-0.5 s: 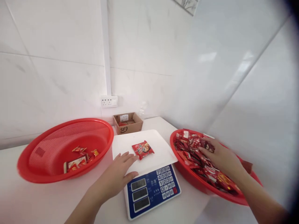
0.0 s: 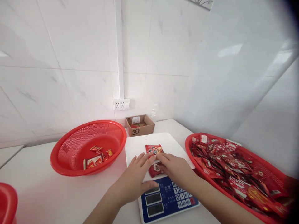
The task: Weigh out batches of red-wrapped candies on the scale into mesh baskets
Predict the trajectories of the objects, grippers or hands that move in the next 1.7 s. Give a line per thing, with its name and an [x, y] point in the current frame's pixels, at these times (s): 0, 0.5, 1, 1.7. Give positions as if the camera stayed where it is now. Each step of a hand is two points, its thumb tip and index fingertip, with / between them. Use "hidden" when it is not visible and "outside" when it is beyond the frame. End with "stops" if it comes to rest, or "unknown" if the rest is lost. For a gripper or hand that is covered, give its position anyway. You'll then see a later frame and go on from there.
bunch of small dark red candies: [156, 169] [163, 163] [157, 161] [161, 159]
left hand: [157, 184]/[156, 157] [158, 188]/[159, 170] [156, 187]/[158, 167] [153, 176]/[153, 160]
right hand: [163, 165]/[154, 158] [172, 160]/[169, 150] [165, 160]/[159, 153] [222, 171]/[217, 158]

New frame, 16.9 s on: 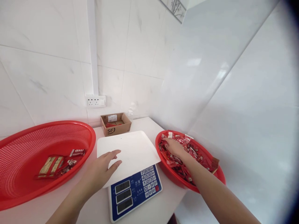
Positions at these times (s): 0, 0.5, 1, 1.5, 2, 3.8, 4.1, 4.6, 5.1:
handful of assorted red candies: [164, 144] [154, 140] [132, 155] [124, 151] [131, 154] hidden hidden hidden hidden
small dark red rectangular candy: hidden hidden [129, 144] [135, 146] [134, 142] [134, 147] stops
right hand: [167, 143]/[162, 138] [154, 135]/[152, 131] [136, 146]/[134, 141] [123, 157]/[121, 151] [131, 148]/[125, 148] [191, 149]/[189, 147] [178, 167]/[166, 151] [181, 148]/[179, 150] [169, 152]/[163, 144]

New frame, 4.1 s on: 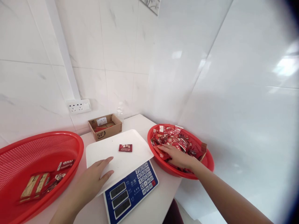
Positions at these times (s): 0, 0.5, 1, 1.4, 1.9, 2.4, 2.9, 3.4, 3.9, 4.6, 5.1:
small dark red rectangular candy: [125, 148] [125, 148] [125, 148] [125, 148] [125, 148] [111, 155] [112, 155] [111, 156] [111, 157] [109, 158] [107, 158]
bright red packet with white label: hidden hidden [159, 144] [149, 140] [118, 160] [122, 161] [122, 161] [122, 161] [122, 161] [122, 161] [116, 165]
red candy with circle pattern: hidden hidden hidden hidden hidden hidden hidden [167, 137] [130, 145] [130, 145] [120, 147]
red candy with white lettering: hidden hidden hidden hidden hidden hidden hidden [171, 142] [141, 145] [130, 150] hidden
left hand: [110, 168]/[112, 158] [109, 169]/[111, 158] [109, 169]/[110, 157] [110, 171]/[111, 158] [110, 170]/[112, 155] [111, 170]/[111, 155] [110, 171]/[112, 156] [109, 169]/[111, 156] [110, 172]/[111, 157] [111, 176]/[112, 159] [114, 175]/[111, 159]
right hand: [170, 159]/[158, 146] [171, 141]/[170, 143] [161, 146]/[155, 140] [153, 138]/[152, 128] [114, 166]/[110, 154] [172, 140]/[174, 136] [170, 149]/[167, 143] [171, 136]/[170, 138] [136, 140]/[133, 138] [129, 143]/[127, 141] [116, 167]/[114, 154]

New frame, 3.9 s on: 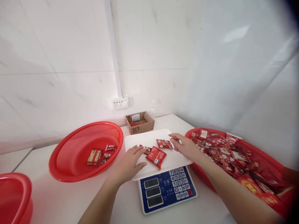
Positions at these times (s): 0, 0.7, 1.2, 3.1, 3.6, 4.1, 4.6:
bright red packet with white label: [156, 157] [156, 157] [150, 159] [157, 157] stops
red candy with circle pattern: [164, 144] [164, 144] [153, 143] [155, 139] stops
red candy with white lettering: [177, 146] [164, 149] hidden [165, 149] stops
red candy with white logo: hidden hidden hidden hidden [229, 146] [229, 142] [216, 152]
left hand: [146, 163]/[146, 150] [146, 166]/[147, 152] [150, 167]/[146, 152] [146, 160]/[147, 151] stops
right hand: [172, 139]/[168, 137] [163, 141]/[160, 139] [150, 161]/[148, 149] [229, 156]/[225, 147] [231, 147]/[227, 141] [232, 141]/[234, 144] [221, 144]/[223, 149]

